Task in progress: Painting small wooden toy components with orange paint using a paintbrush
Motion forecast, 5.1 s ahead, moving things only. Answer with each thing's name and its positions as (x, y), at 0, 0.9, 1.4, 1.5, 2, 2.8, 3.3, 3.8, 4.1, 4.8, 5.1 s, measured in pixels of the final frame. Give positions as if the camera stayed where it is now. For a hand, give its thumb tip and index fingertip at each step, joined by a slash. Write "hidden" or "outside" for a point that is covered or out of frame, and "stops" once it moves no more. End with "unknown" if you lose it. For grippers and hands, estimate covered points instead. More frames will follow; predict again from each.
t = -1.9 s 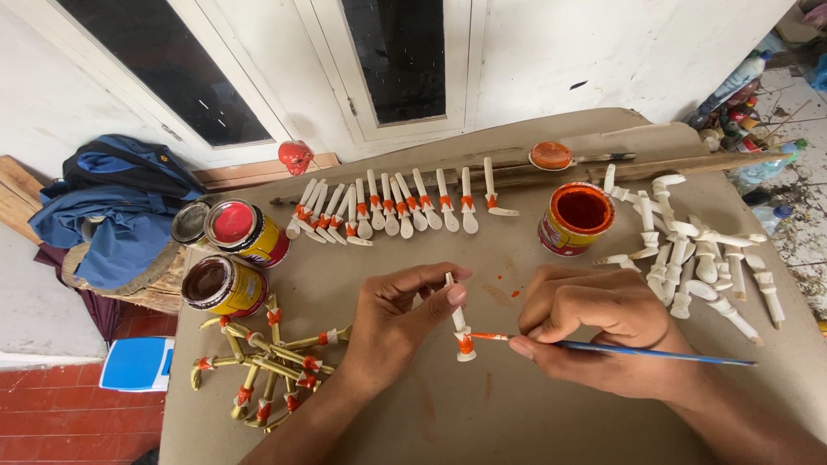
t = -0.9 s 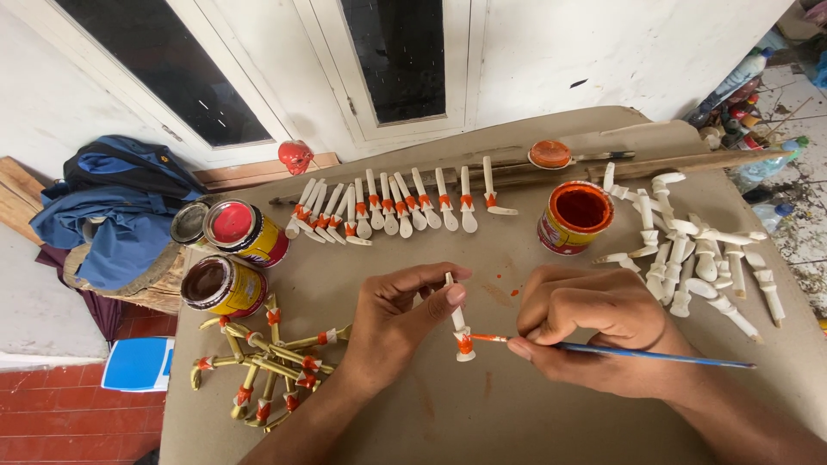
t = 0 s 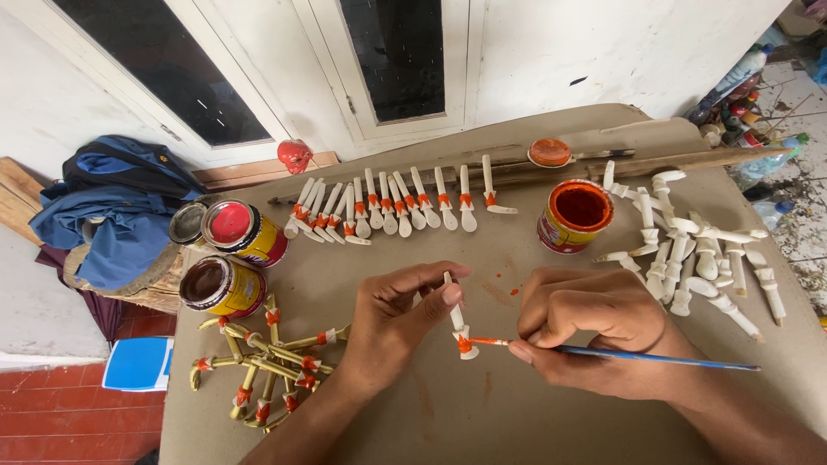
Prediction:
blue paintbrush: (615, 354) (612, 354) (609, 355) (613, 357) (611, 356) (614, 358) (609, 356) (605, 358) (606, 359) (599, 362) (598, 362)
left hand: (460, 290)/(470, 275) (462, 292)/(470, 276) (462, 291)/(470, 275) (462, 291)/(470, 276) (463, 293)/(471, 276) (462, 293)/(470, 276) (465, 293)/(468, 277) (471, 298)/(450, 297) (472, 299)/(449, 299) (471, 299)/(445, 297) (474, 302)/(440, 301)

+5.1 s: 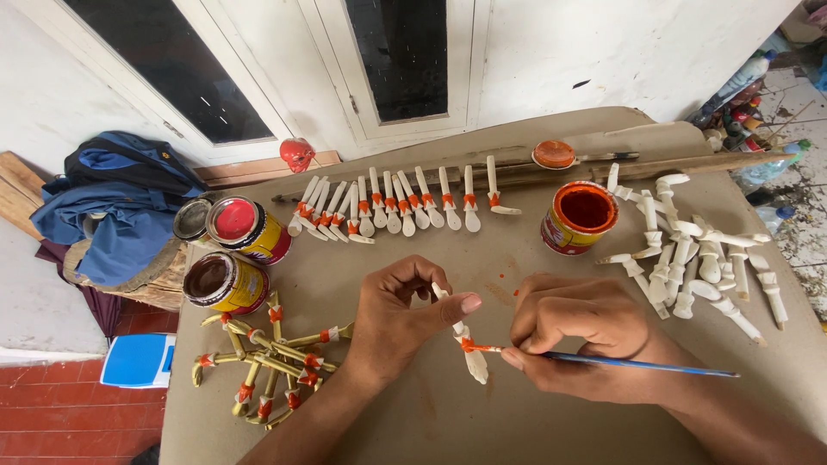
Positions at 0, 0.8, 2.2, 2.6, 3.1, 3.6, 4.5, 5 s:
blue paintbrush: (603, 362) (602, 365) (630, 341) (627, 350) (627, 342) (638, 342) stops
wooden toy limb with orange band: (461, 331) (462, 330) (467, 322) (469, 322) (469, 315) (470, 311) stops
left hand: (478, 302)/(444, 300) (477, 300)/(444, 298) (473, 302)/(454, 290) (475, 302)/(455, 292) (469, 302)/(458, 285) (467, 299)/(466, 271) (464, 300)/(470, 270) (463, 300)/(473, 275)
right hand: (500, 354)/(548, 355) (498, 350)/(548, 352) (524, 330)/(575, 337) (516, 338)/(571, 343) (518, 328)/(570, 335) (527, 328)/(581, 336) (527, 316)/(582, 323) (527, 320)/(580, 327)

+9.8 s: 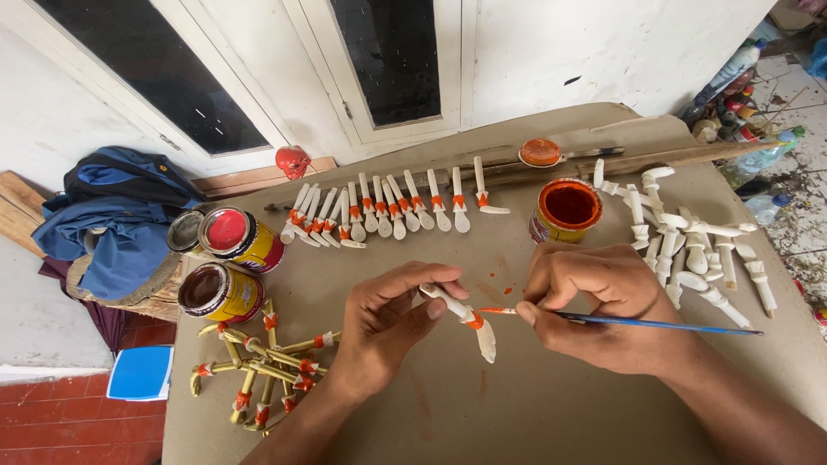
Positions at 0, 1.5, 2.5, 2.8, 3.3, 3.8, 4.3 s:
blue paintbrush: (618, 320) (659, 279) (699, 246) (698, 242) (732, 213) (737, 159) (675, 182)
wooden toy limb with orange band: (465, 313) (464, 299) (551, 196) (562, 199) (549, 200) (538, 189) (538, 189)
left hand: (444, 304)/(460, 273) (459, 286)/(458, 264) (550, 171)/(528, 157) (563, 169)/(541, 157) (553, 173)/(532, 161) (544, 162)/(534, 156) (544, 162)/(545, 155)
right hand: (518, 306)/(570, 315) (568, 253)/(609, 269) (621, 214)/(638, 225) (621, 210)/(638, 223) (666, 168)/(685, 184) (698, 133)/(689, 147) (662, 203)/(657, 192)

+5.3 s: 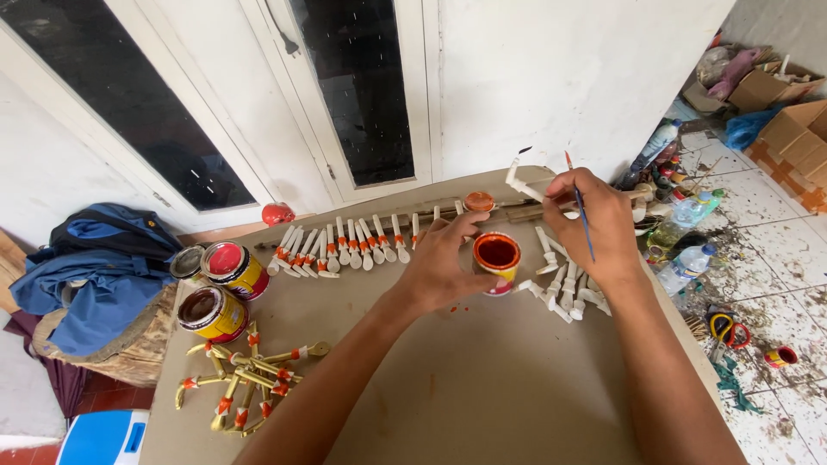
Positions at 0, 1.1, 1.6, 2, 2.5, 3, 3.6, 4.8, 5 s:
blue paintbrush: (580, 207) (510, 264) (512, 268) (572, 242) (504, 258) (468, 276) (460, 287) (505, 247) (504, 249)
unpainted wooden toy limb: (523, 187) (434, 247) (448, 254) (401, 284) (387, 286) (396, 288) (396, 286) (387, 289) (388, 288)
open can of orange paint: (495, 264) (453, 311) stops
left hand: (501, 283)/(489, 218) (435, 258)/(427, 225) (439, 262)/(453, 252) (401, 279)/(404, 267) (392, 284)/(387, 270) (402, 288)/(392, 280) (402, 287)/(395, 281) (393, 286)/(385, 279) (394, 288)/(386, 280)
right hand: (549, 199)/(553, 192) (464, 248)/(462, 237) (461, 260)/(461, 248) (520, 238)/(495, 246) (485, 265)/(474, 282) (455, 281)/(457, 285) (442, 296)/(449, 291) (487, 256)/(484, 258) (487, 258)/(479, 257)

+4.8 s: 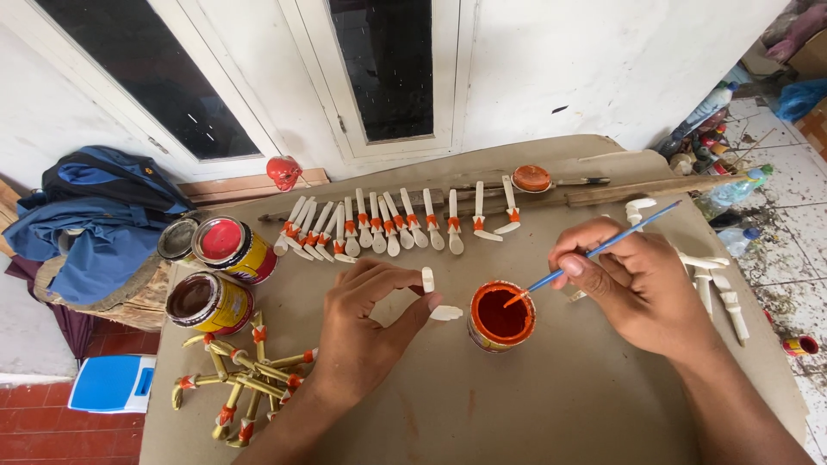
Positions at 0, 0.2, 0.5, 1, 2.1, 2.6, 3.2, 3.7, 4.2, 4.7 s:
blue paintbrush: (592, 253) (591, 257) (599, 256) (601, 255) (576, 279) (552, 288) (555, 301) (561, 302) (598, 275) (591, 282)
right hand: (566, 264)/(557, 263) (568, 267)/(552, 263) (576, 263)/(560, 263) (578, 263)/(566, 265) (553, 288)/(543, 283) (533, 297)/(529, 296) (536, 306)/(527, 305) (541, 301)/(533, 304) (573, 291)/(590, 277) (558, 301)/(554, 292)

